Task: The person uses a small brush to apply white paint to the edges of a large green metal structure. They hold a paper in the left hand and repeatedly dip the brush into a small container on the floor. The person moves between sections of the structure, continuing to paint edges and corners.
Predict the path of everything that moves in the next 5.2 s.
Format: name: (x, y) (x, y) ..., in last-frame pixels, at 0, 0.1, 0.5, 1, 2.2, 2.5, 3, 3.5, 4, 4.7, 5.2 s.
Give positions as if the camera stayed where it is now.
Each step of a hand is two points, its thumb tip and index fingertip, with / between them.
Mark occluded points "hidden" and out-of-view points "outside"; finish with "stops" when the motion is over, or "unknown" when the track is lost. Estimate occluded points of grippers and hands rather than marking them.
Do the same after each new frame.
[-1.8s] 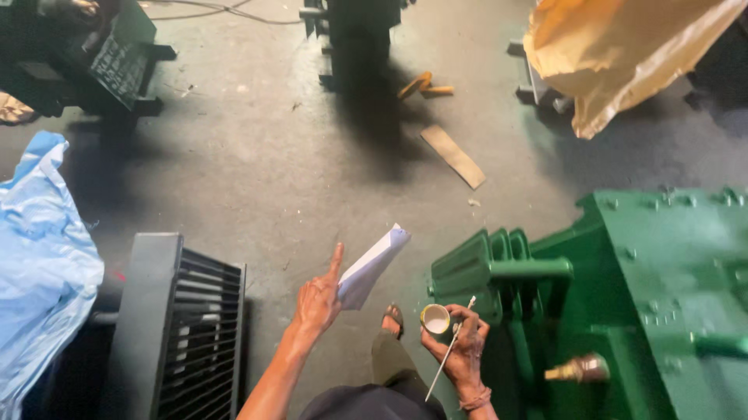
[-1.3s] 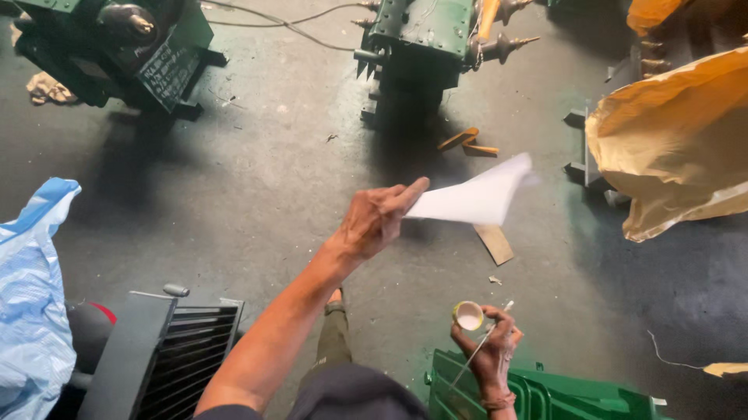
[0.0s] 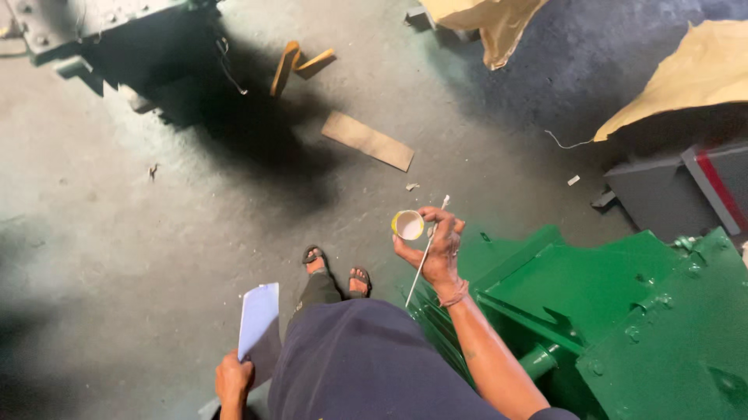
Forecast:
folded white paper: (259, 330) (261, 319) (274, 211) (376, 165) outside outside outside outside outside outside outside
small yellow paint cup: (408, 225) (423, 220) (477, 194) (613, 119) outside outside outside outside outside outside outside
thin paintbrush: (427, 252) (438, 246) (484, 222) (616, 143) outside outside outside outside outside outside outside
left hand: (245, 358)/(242, 339) (243, 338)/(242, 323) (249, 228)/(251, 216) (359, 159)/(359, 155) outside outside/(622, 1) outside outside outside outside outside
right hand: (397, 237)/(427, 215) (411, 231)/(443, 214) (459, 202)/(498, 194) (593, 120)/(637, 117) outside outside outside outside outside outside outside

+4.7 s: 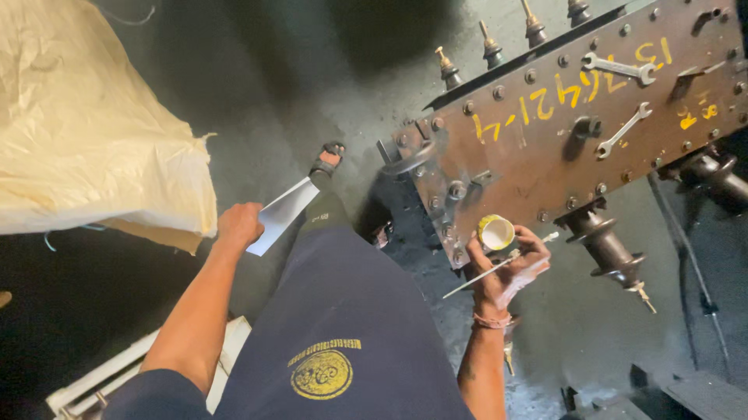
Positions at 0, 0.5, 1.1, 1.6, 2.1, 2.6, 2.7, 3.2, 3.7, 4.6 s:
folded white paper: (280, 216) (276, 245) (275, 220) (270, 230) (259, 221) (221, 156) (215, 138) (197, 2) outside outside
small yellow paint cup: (496, 233) (488, 230) (482, 200) (462, 176) (424, 133) (348, 44) (337, 25) outside outside outside
thin paintbrush: (500, 266) (497, 263) (491, 233) (476, 208) (437, 172) (359, 85) (349, 66) outside outside outside
left hand: (253, 224)/(259, 215) (250, 258)/(254, 245) (248, 233)/(253, 221) (244, 244)/(246, 231) (237, 236)/(236, 223) (189, 137)/(195, 118) (184, 130)/(192, 108) (152, 7)/outside outside outside
right hand: (473, 234)/(520, 236) (466, 239)/(513, 229) (457, 212)/(505, 197) (440, 190)/(486, 174) (401, 160)/(450, 128) (325, 71)/(373, 33) (316, 52)/(365, 12) outside outside outside

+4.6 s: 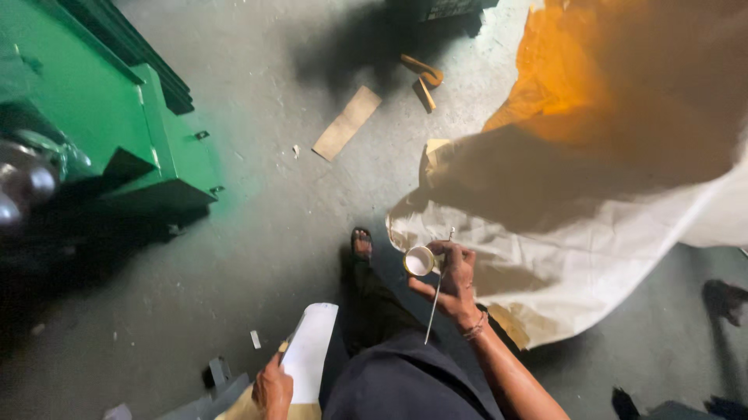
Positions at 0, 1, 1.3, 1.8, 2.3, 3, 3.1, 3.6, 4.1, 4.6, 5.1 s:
folded white paper: (309, 352) (230, 108) outside outside outside outside outside outside outside outside outside
small yellow paint cup: (418, 261) outside outside outside outside outside outside outside outside outside outside
thin paintbrush: (438, 287) outside outside outside outside outside outside outside outside outside hidden
left hand: (282, 366)/(280, 352) (200, 109)/(205, 102) outside outside outside outside outside outside outside outside outside
right hand: (408, 285)/(435, 249) (331, 0)/outside outside outside outside outside outside outside outside outside outside

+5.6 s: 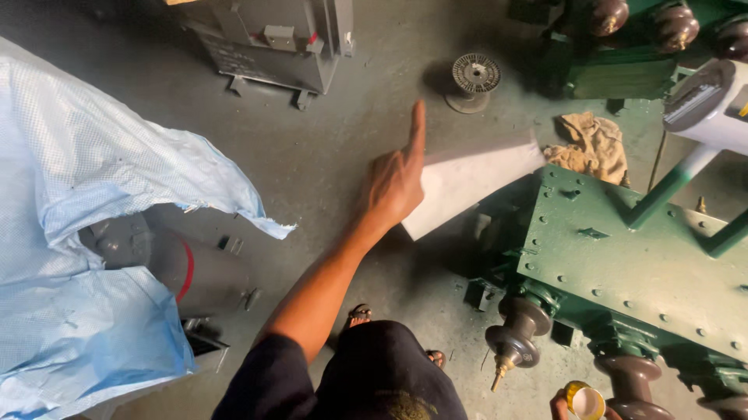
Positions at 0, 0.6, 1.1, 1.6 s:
folded white paper: (472, 182) (416, 269) (557, 338) outside
small yellow paint cup: (586, 401) (568, 408) outside outside
left hand: (400, 178)/(403, 111) (376, 249)/(396, 235) (539, 280)/(637, 279) outside
right hand: (549, 371)/(597, 378) (538, 404)/outside outside outside

